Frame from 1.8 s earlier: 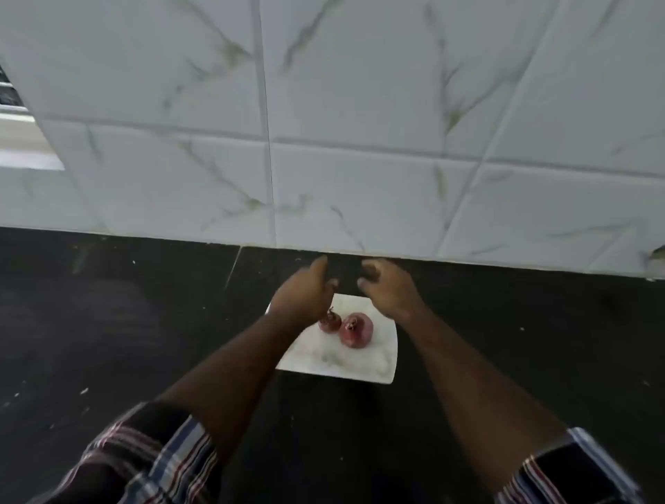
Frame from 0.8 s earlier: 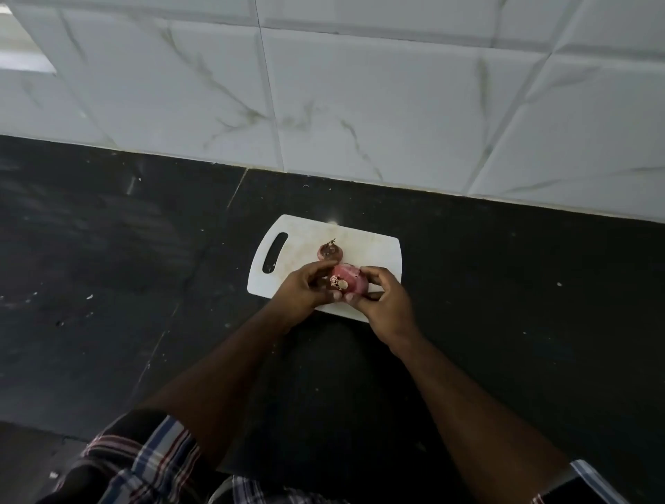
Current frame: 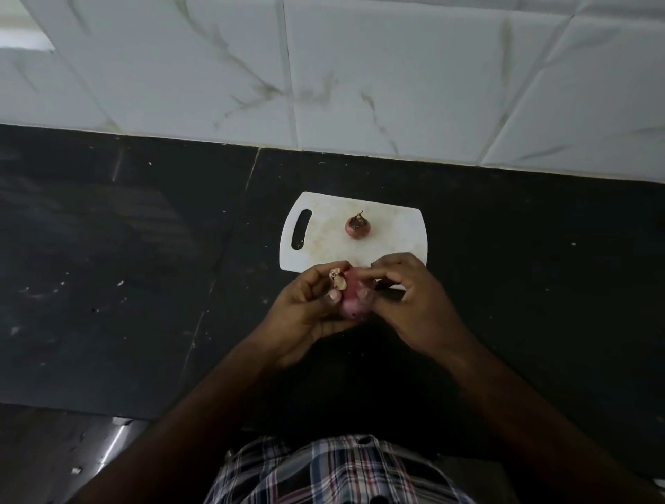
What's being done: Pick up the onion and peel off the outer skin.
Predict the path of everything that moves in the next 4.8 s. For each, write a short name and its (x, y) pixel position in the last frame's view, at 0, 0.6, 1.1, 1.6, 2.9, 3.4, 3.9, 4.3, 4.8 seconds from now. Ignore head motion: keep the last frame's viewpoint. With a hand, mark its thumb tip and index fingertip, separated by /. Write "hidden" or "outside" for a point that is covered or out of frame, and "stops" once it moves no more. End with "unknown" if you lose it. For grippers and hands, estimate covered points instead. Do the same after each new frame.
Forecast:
large red onion: (352, 293) (355, 297) (347, 302) (351, 302) (349, 299) (340, 297) (344, 304) (344, 304) (335, 310)
left hand: (340, 294)/(348, 269) (356, 315)/(355, 274) (355, 320)/(357, 277) (349, 317)/(357, 276) (340, 309)/(350, 278) (347, 306)/(342, 274) (357, 319)/(354, 271) (347, 318)/(348, 279) (322, 309)/(348, 270)
right hand: (358, 292)/(353, 270) (380, 274)/(371, 268) (352, 293)/(350, 278) (364, 284)/(355, 261) (361, 292)/(352, 273) (379, 286)/(372, 282) (359, 281)/(354, 277) (383, 281)/(376, 277) (355, 290)/(354, 261)

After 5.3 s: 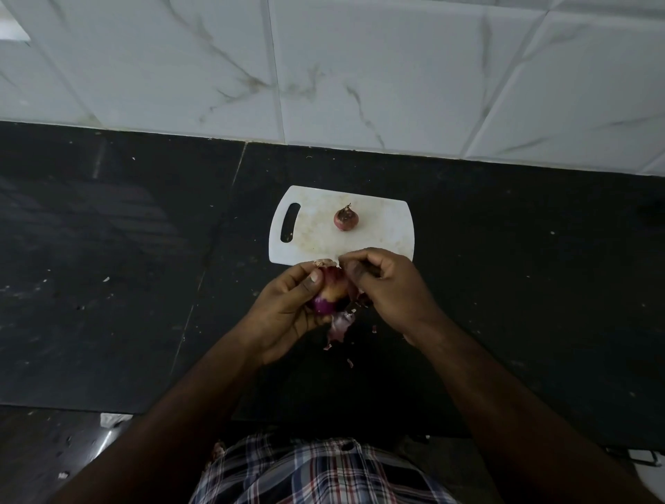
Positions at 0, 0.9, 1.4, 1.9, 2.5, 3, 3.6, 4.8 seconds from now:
large red onion: (334, 289) (320, 282) (316, 289) (319, 287) (321, 278) (323, 279) (320, 278) (332, 272)
left hand: (323, 274)/(334, 270) (310, 252)/(336, 271) (310, 252)/(336, 279) (315, 251)/(337, 279) (312, 253)/(346, 287) (317, 265)/(349, 283) (320, 269)/(353, 286) (325, 262)/(352, 275)
right hand: (343, 265)/(338, 262) (323, 301)/(323, 251) (335, 284)/(332, 271) (341, 285)/(332, 275) (336, 289)/(332, 261) (357, 274)/(344, 260) (357, 264)/(351, 265) (350, 261)/(351, 260)

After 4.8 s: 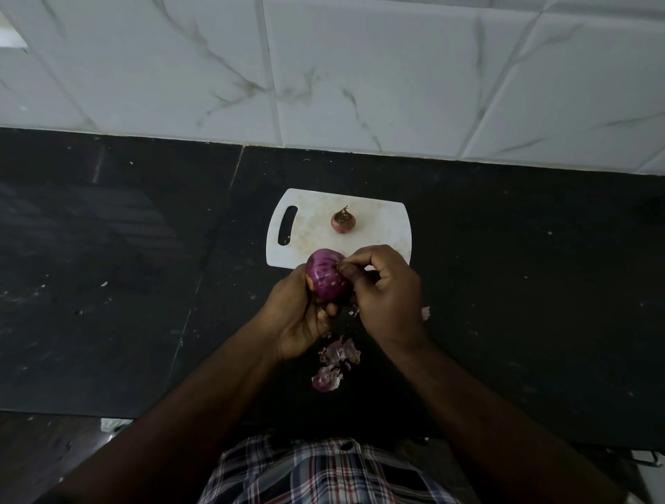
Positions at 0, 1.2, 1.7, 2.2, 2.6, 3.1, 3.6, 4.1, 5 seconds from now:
large red onion: (328, 274) (326, 280) (328, 281) (330, 277) (338, 285) (342, 274) (340, 276) (342, 280) (326, 289)
left hand: (321, 264)/(349, 278) (316, 264)/(351, 281) (316, 264)/(346, 284) (307, 254)/(335, 276) (326, 257)/(339, 257) (337, 292)/(338, 247) (338, 300)/(339, 246) (335, 285)/(335, 259) (321, 277)/(340, 269)
right hand: (345, 264)/(347, 263) (357, 271)/(344, 250) (378, 255)/(366, 268) (358, 276)/(354, 275) (346, 275)/(346, 252) (355, 276)/(353, 245) (361, 277)/(358, 271) (364, 268)/(357, 262) (355, 275)/(353, 252)

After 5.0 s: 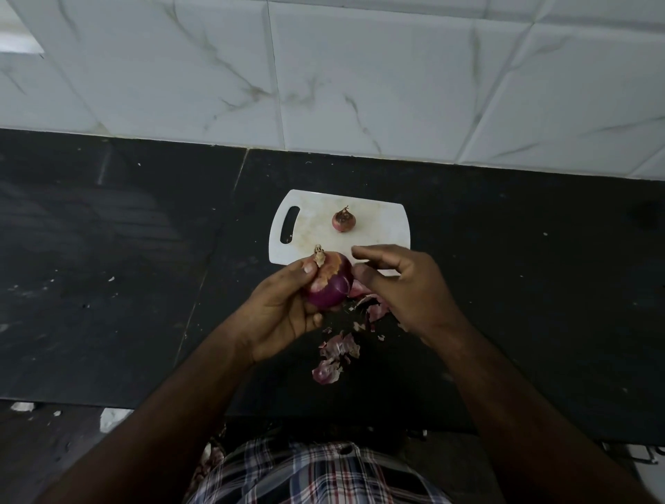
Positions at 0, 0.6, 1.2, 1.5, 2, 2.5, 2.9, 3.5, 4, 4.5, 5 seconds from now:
large red onion: (327, 280) (333, 288) (331, 285) (331, 285) (332, 279) (330, 278) (323, 272) (321, 274) (329, 279) (331, 275) (319, 256)
left hand: (322, 267)/(341, 262) (330, 269)/(348, 276) (329, 266)/(337, 261) (327, 265)/(333, 259) (324, 261)/(332, 255) (340, 269)/(332, 254) (325, 256)/(328, 257) (321, 273)/(325, 258) (325, 277)/(335, 252) (326, 271)/(331, 250) (306, 249)/(313, 248)
right hand: (355, 267)/(353, 246) (361, 256)/(350, 252) (338, 281)/(344, 258) (355, 277)/(348, 260) (351, 264)/(348, 256) (360, 266)/(354, 266) (345, 283)/(338, 278) (340, 267)/(344, 239) (343, 261)/(339, 255) (349, 260)/(342, 250) (343, 290)/(336, 278)

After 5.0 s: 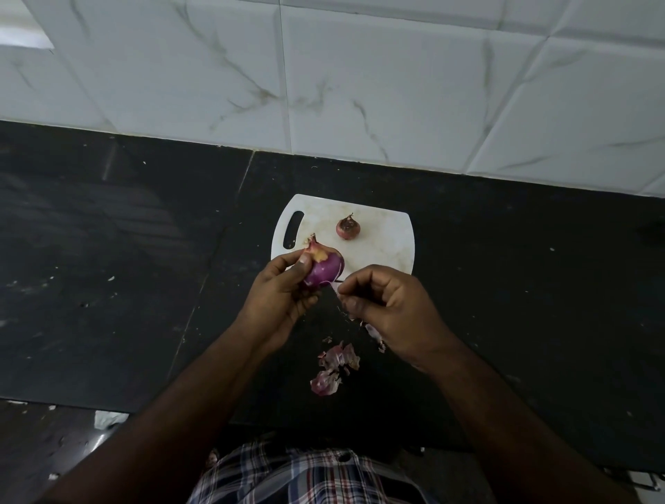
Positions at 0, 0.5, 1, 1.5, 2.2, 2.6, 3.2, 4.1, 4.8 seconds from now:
large red onion: (322, 265) (317, 271) (324, 281) (316, 271) (320, 282) (314, 273) (328, 284) stops
left hand: (310, 258)/(316, 256) (310, 258)/(322, 261) (319, 258)/(337, 270) (307, 251)/(330, 262) (309, 256)/(326, 272) (306, 254)/(332, 269) (322, 260)/(332, 274) (327, 245)/(335, 278) (328, 242)/(336, 276)
right hand: (345, 303)/(339, 291) (351, 293)/(346, 263) (346, 289)/(344, 281) (351, 284)/(353, 254) (330, 295)/(337, 289) (368, 282)/(360, 284) (325, 299)/(343, 281) (325, 305)/(341, 278) (328, 303)/(339, 276)

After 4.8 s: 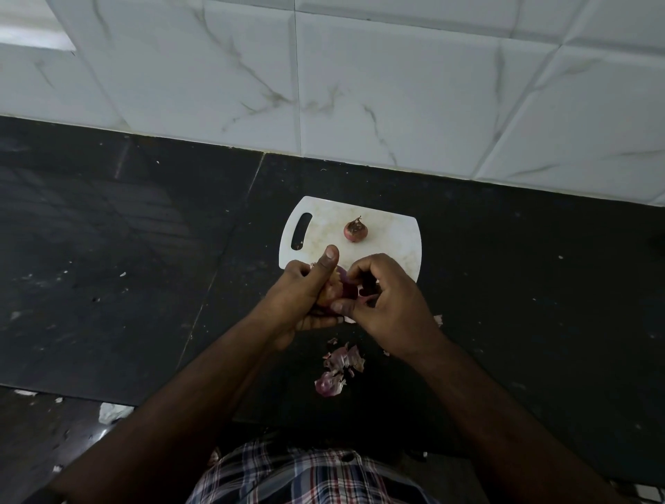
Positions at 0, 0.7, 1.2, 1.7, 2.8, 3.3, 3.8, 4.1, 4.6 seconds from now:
large red onion: (334, 290) (330, 291) (332, 291) (331, 289) (328, 284) (326, 275) (336, 281) stops
left hand: (337, 244)/(343, 278) (322, 248)/(343, 274) (328, 251)/(345, 274) (326, 248)/(344, 266) (331, 277)/(338, 266) (311, 244)/(343, 259) (328, 272)/(336, 258) (331, 278)/(338, 259) (336, 279)/(338, 257)
right hand: (335, 304)/(347, 278) (339, 303)/(341, 275) (343, 302)/(348, 284) (345, 294)/(348, 278) (361, 275)/(367, 273) (353, 281)/(351, 261) (334, 296)/(350, 265) (338, 300)/(355, 273) (345, 287)/(353, 267)

